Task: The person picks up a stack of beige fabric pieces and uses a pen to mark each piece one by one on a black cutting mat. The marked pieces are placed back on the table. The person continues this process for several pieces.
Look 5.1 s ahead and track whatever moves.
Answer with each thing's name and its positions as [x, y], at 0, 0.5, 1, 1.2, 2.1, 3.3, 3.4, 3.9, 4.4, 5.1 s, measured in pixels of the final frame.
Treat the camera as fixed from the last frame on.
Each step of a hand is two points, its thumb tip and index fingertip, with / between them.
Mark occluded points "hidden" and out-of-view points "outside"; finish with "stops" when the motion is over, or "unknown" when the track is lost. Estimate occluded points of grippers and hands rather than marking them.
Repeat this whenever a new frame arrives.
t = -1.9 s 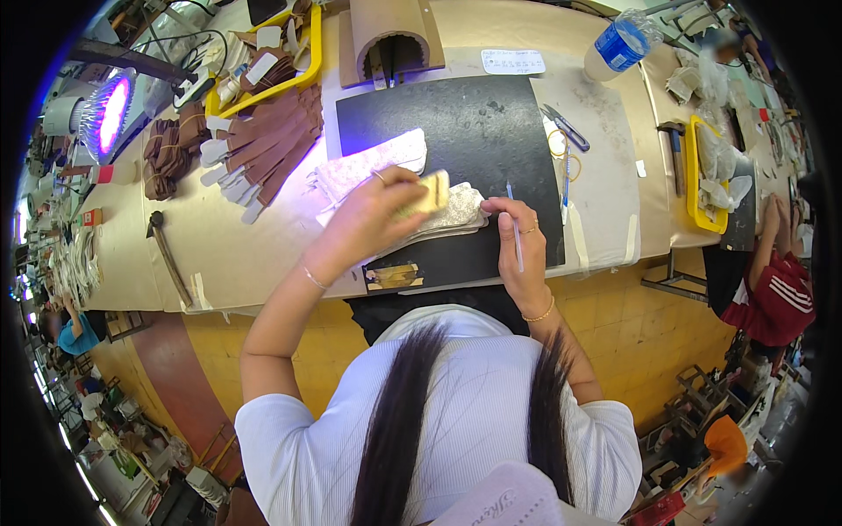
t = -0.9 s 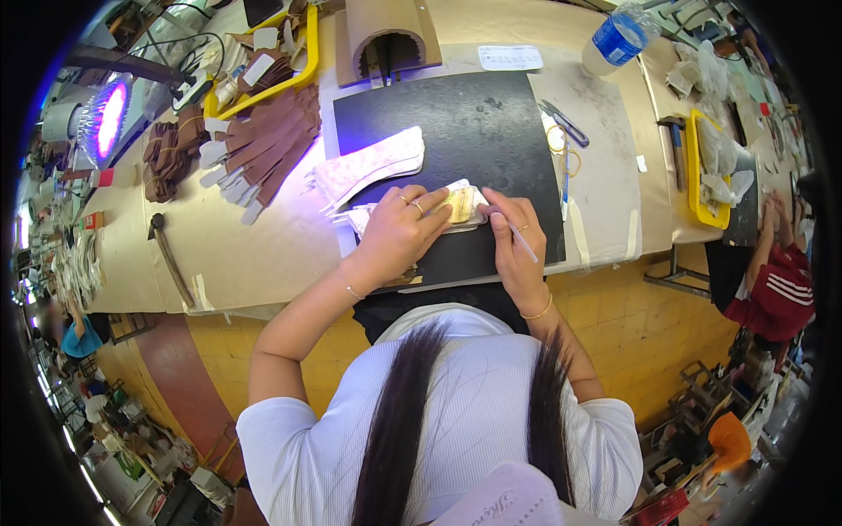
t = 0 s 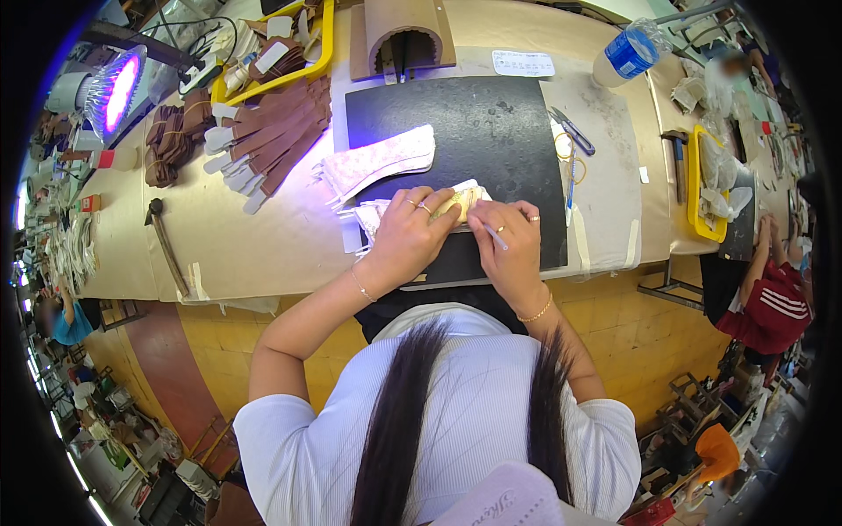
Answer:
thin blue marking pen: [491, 231] [527, 227] [492, 195] [488, 210] [438, 172] [555, 203] [538, 189] [531, 212] [490, 216] [518, 218]
yellow slotted card template: [441, 208] [436, 191] [358, 190] [352, 187] [282, 169] [443, 208] [443, 208] [445, 210] [440, 210] [437, 222]
beige fabric piece: [426, 213] [426, 213] [419, 216] [415, 215] [375, 197] [376, 158] stops
left hand: [450, 226]/[454, 209] [444, 206]/[438, 183] [378, 199]/[370, 162] [374, 203]/[362, 159] [305, 185]/[295, 140] [453, 227]/[453, 208] [452, 228]/[452, 208] [449, 231]/[451, 211] [443, 229]/[452, 209] [449, 236]/[450, 219]
right hand: [470, 219]/[473, 215] [507, 214]/[502, 204] [470, 208]/[477, 191] [470, 217]/[475, 213] [409, 181]/[418, 173] [541, 175]/[523, 164] [545, 181]/[525, 169] [500, 196]/[497, 194] [466, 208]/[474, 206] [494, 199]/[485, 196]

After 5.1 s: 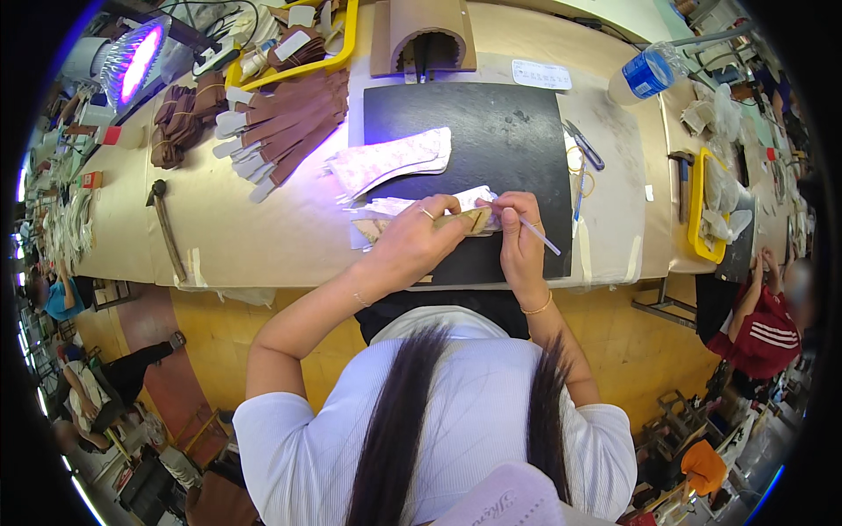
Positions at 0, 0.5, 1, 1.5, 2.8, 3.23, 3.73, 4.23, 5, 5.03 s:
thin blue marking pen: [528, 226] [532, 231] [538, 232] [538, 233] [526, 240] [529, 242] [539, 234] [538, 236] [528, 248] [536, 245]
yellow slotted card template: [447, 225] [409, 149] [459, 203] [460, 205] [411, 164] [350, 129] [459, 212] stops
beige fabric piece: [421, 206] [390, 151] [394, 153] [394, 153] [394, 153] [394, 153] hidden hidden hidden hidden
beige fabric piece: hidden [432, 213] [432, 213] [432, 213] [400, 188] [335, 151] [388, 155] stops
left hand: [458, 239]/[460, 223] [409, 163]/[407, 143] [462, 224]/[463, 207] [462, 222]/[463, 208] [410, 172]/[403, 145] [357, 142]/[353, 114] [464, 231]/[465, 217] stops
right hand: [505, 206]/[496, 203] [508, 213]/[496, 207] [523, 216]/[512, 208] [510, 212]/[504, 209] [501, 221]/[498, 218] [506, 219]/[499, 217] [523, 218]/[514, 211] [517, 217]/[510, 212] [501, 231]/[501, 229] [508, 228]/[507, 225]

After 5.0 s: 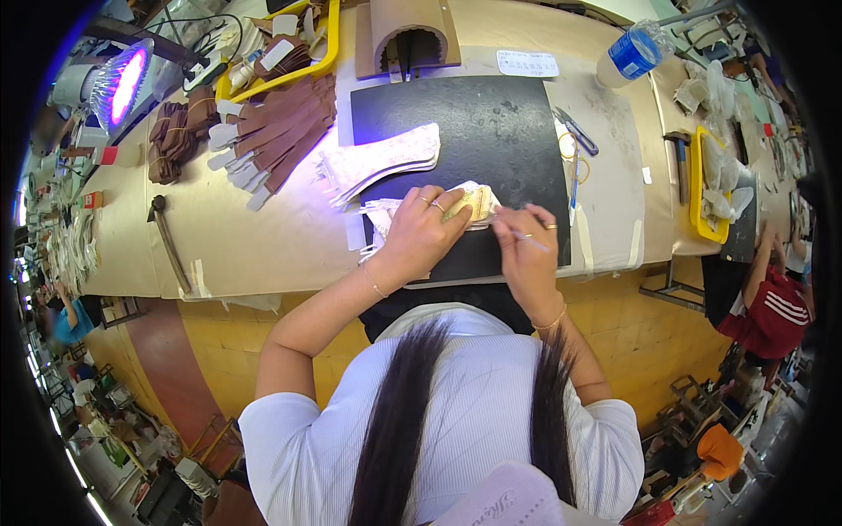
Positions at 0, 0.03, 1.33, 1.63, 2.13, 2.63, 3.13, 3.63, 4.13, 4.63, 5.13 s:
thin blue marking pen: [524, 237] [531, 233] [476, 190] [398, 180] [369, 128] [443, 128] [446, 132] [556, 193] [540, 203] [537, 208] [530, 212]
yellow slotted card template: [451, 206] [451, 205] [396, 265] [465, 258] [467, 245] [448, 257] [424, 230] [446, 190] [450, 201] [454, 199] [456, 198]
beige fabric piece: [429, 210] [429, 210] [437, 213] [375, 218] [251, 195] [359, 159] [364, 158] [398, 148] stops
left hand: [464, 225]/[466, 210] [465, 223]/[465, 209] [406, 286]/[405, 255] [462, 280]/[465, 263] [468, 265]/[468, 249] [448, 276]/[447, 256] [432, 250]/[431, 231] [444, 206]/[444, 190] [445, 208]/[442, 190] [452, 216]/[452, 201] [454, 216]/[455, 203]
right hand: [496, 221]/[496, 219] [502, 217]/[502, 214] [444, 196]/[453, 187] [377, 194]/[379, 180] [316, 145]/[335, 118] [419, 132]/[428, 126] [428, 139]/[438, 131] [538, 163]/[532, 164] [522, 182]/[516, 181] [518, 189]/[513, 188] [503, 191]/[501, 189]

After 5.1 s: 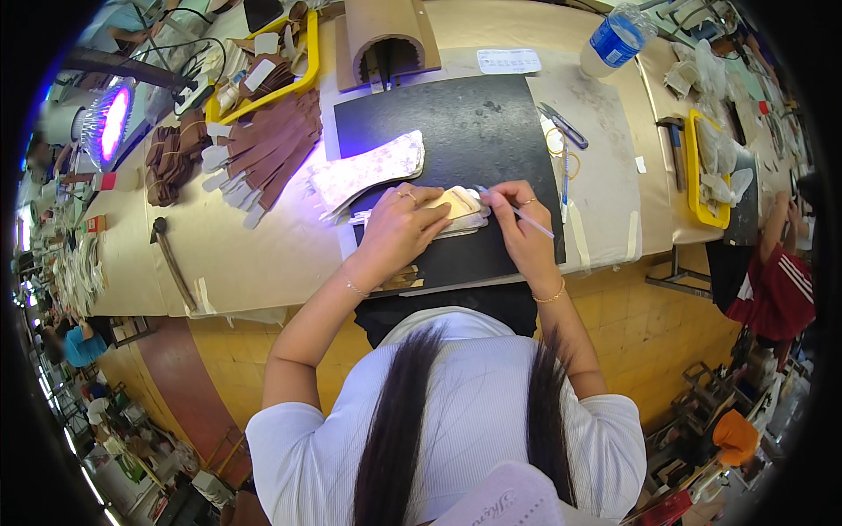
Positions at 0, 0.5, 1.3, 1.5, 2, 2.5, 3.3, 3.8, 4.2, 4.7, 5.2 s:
thin blue marking pen: [520, 214] [490, 211] [504, 236] [502, 237] [523, 227] [523, 226] [500, 232] [533, 229] [507, 216] [506, 221] [526, 222]
yellow slotted card template: [446, 205] [437, 208] [374, 185] [324, 168] [441, 213] [449, 216] [442, 216] [452, 218] [440, 214] [253, 164] [384, 158]
beige fabric piece: [425, 212] [425, 212] [362, 212] [314, 195] [369, 167] [369, 167] [369, 167] [369, 167] [369, 167] [369, 167] hidden
beige fabric piece: hidden hidden [423, 219] [423, 219] [423, 219] [423, 219] [423, 219] [423, 219] [425, 217] [251, 196] [370, 164]
left hand: [445, 223]/[445, 210] [448, 224]/[448, 212] [380, 195]/[374, 171] [338, 181]/[329, 162] [436, 228]/[436, 215] [448, 234]/[449, 218] [446, 234]/[450, 219] [446, 236]/[450, 222] [430, 230]/[427, 219] [254, 190]/[246, 163] [392, 181]/[390, 164]
right hand: [491, 195]/[489, 194] [465, 201]/[476, 205] [482, 230]/[483, 210] [482, 231]/[482, 211] [511, 219]/[501, 202] [514, 215]/[502, 200] [471, 219]/[470, 210] [510, 219]/[502, 212] [488, 205]/[479, 197] [488, 209]/[478, 202] [507, 207]/[497, 199]

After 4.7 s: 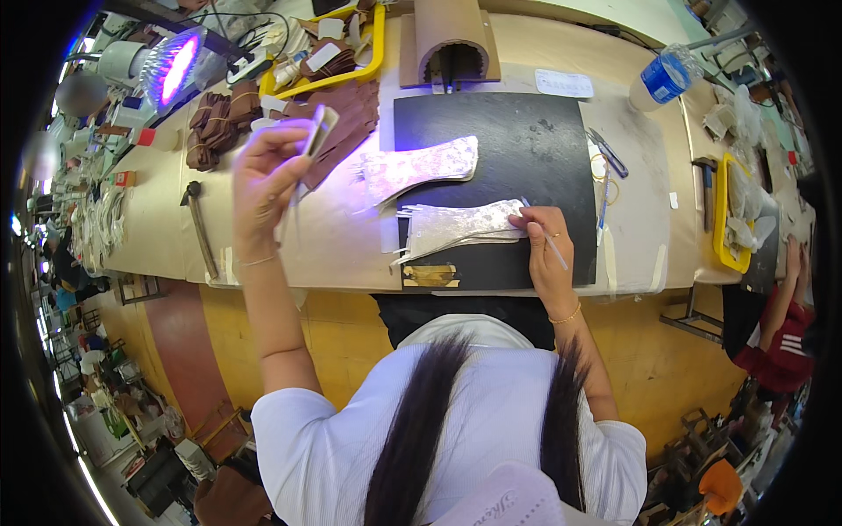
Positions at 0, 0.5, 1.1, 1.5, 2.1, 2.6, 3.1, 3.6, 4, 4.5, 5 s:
thin blue marking pen: [546, 235] [565, 239] [564, 232] [561, 232] [540, 233] [561, 231] [559, 232] [568, 229] [563, 229] [551, 230] [558, 233]
yellow slotted card template: [313, 139] [437, 157] [488, 217] [489, 217] [483, 218] [490, 221] [436, 160] [500, 215] stops
beige fabric piece: [303, 171] [421, 162] [421, 164] [421, 164] [421, 164] [421, 164] hidden hidden hidden hidden hidden
beige fabric piece: [460, 222] [460, 222] [460, 222] [460, 222] [460, 222] [466, 220] [421, 162] stops
left hand: [310, 165]/[306, 137] [443, 181]/[442, 164] [485, 235]/[488, 220] [486, 235]/[489, 221] [489, 235]/[492, 220] [482, 238]/[485, 224] [433, 175]/[432, 161] [498, 232]/[502, 219] stops
right hand: [531, 221]/[521, 214] [549, 222]/[540, 213] [552, 216]/[537, 208] [544, 215]/[533, 209] [516, 225]/[518, 223] [543, 217]/[532, 216] [542, 218]/[534, 215] [556, 216]/[542, 213] [545, 216]/[538, 214] [528, 222]/[528, 217] [544, 222]/[537, 221]

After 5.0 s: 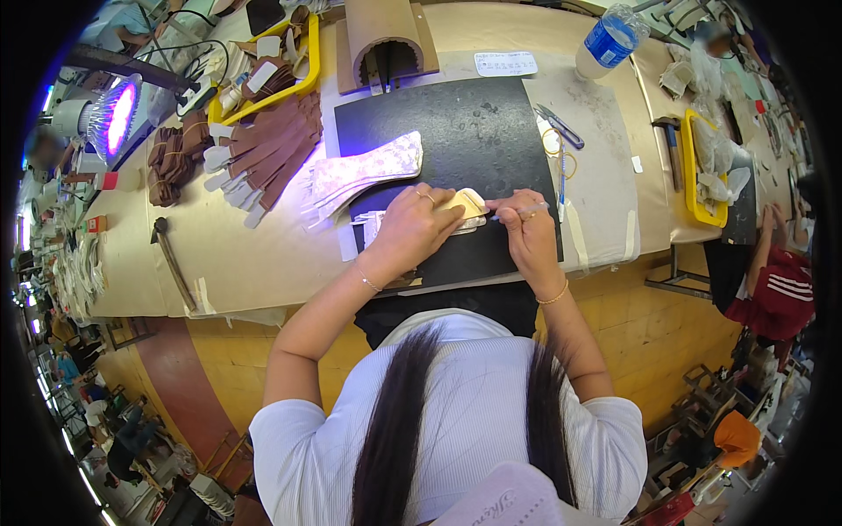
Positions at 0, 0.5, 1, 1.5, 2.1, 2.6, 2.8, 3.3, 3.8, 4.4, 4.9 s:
thin blue marking pen: [516, 216] [524, 223] [500, 228] [517, 223] [515, 227] [491, 236] [504, 240] [501, 219] [504, 216] [515, 216] [512, 218]
yellow slotted card template: [454, 206] [435, 196] [351, 156] [444, 217] [446, 217] [441, 216] [446, 215] [449, 231] [380, 165] [448, 212] [449, 211]
beige fabric piece: [425, 213] [418, 203] [331, 168] [367, 168] [367, 168] [367, 168] [367, 168] [367, 168] hidden hidden hidden
beige fabric piece: hidden [425, 218] [425, 218] [425, 218] [425, 218] [425, 218] [425, 218] [422, 214] [367, 170] stops
left hand: [456, 223]/[457, 209] [441, 207]/[434, 184] [357, 176]/[350, 159] [442, 234]/[444, 221] [446, 236]/[449, 219] [443, 239]/[452, 220] [443, 239]/[452, 220] [444, 246]/[448, 232] [381, 182]/[377, 168] [450, 229]/[451, 214] [453, 230]/[454, 213]
right hand: [498, 207]/[492, 206] [505, 211]/[497, 198] [479, 220]/[476, 203] [501, 211]/[494, 201] [492, 212]/[485, 200] [470, 222]/[471, 221] [480, 235]/[485, 230] [483, 210]/[477, 199] [487, 208]/[485, 195] [504, 206]/[492, 195] [498, 206]/[488, 200]

